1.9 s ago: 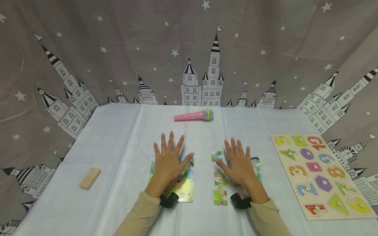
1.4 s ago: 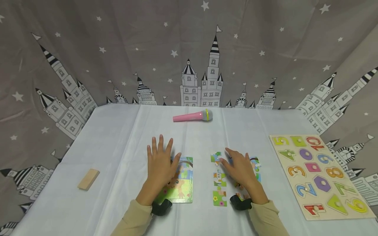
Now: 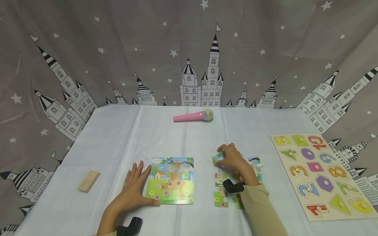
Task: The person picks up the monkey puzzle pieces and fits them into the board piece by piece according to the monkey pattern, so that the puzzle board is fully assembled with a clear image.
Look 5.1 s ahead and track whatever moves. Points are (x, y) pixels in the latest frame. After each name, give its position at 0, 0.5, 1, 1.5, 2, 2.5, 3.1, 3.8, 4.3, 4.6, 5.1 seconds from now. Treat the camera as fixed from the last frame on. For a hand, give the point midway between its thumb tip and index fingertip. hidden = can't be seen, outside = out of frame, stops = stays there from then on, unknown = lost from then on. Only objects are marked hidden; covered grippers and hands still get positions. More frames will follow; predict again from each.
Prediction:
corner puzzle piece with cloud and leaves: (218, 158) (219, 158) (218, 157) (217, 160) (206, 159) (180, 163) (164, 163) (160, 163) stops
right hand: (209, 157) (210, 158) (207, 158) (206, 161) (195, 159) (170, 162) (154, 163) (153, 165) (151, 166) (150, 166) (159, 162)

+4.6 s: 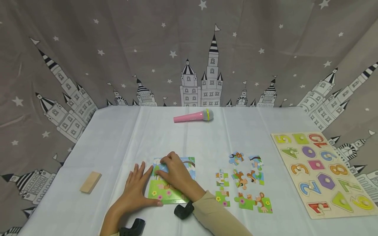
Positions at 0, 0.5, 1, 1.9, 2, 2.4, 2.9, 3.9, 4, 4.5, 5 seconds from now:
blue edge puzzle piece with monkey tail: (236, 158) (236, 158) (236, 158) (236, 158) (236, 158) (237, 158) (237, 159) (231, 159) (227, 160) (203, 161) (176, 164)
right hand: (152, 166) (160, 163) (221, 146) (231, 155) (231, 156) (231, 158) (231, 159) (229, 158) (226, 158) (202, 159) (173, 162)

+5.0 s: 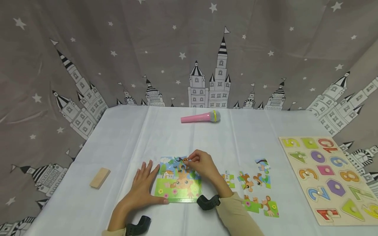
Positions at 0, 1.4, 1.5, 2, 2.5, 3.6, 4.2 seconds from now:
right hand: (180, 161) (178, 163) (177, 163) (167, 169) (162, 174) (167, 168) (228, 152)

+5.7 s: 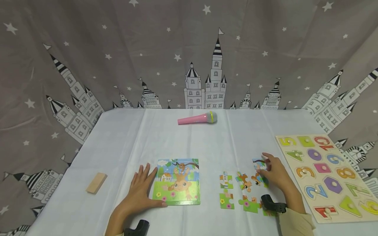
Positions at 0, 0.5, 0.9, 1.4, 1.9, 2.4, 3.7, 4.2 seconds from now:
blue corner puzzle piece with branch: (259, 163) (257, 164) (257, 163) (248, 162) (223, 165) (197, 165) (190, 165) (190, 165)
right hand: (253, 162) (252, 161) (249, 161) (239, 161) (214, 164) (190, 164) (181, 166) (181, 166)

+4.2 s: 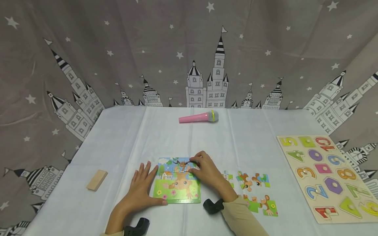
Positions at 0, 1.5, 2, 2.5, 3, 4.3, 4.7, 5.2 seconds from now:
right hand: (182, 164) (183, 166) (188, 165) (215, 165) (222, 169) (219, 177) stops

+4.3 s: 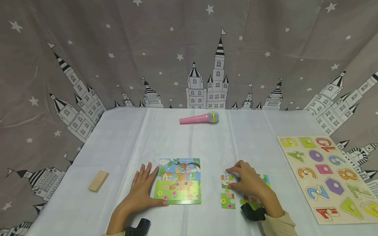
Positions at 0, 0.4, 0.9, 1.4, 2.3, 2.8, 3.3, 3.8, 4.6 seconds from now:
green edge puzzle piece with house: (227, 181) (228, 181) (229, 182) (229, 182) (204, 174) (179, 175) (168, 178) stops
right hand: (219, 178) (221, 179) (222, 177) (222, 177) (200, 172) (177, 175) (165, 178) stops

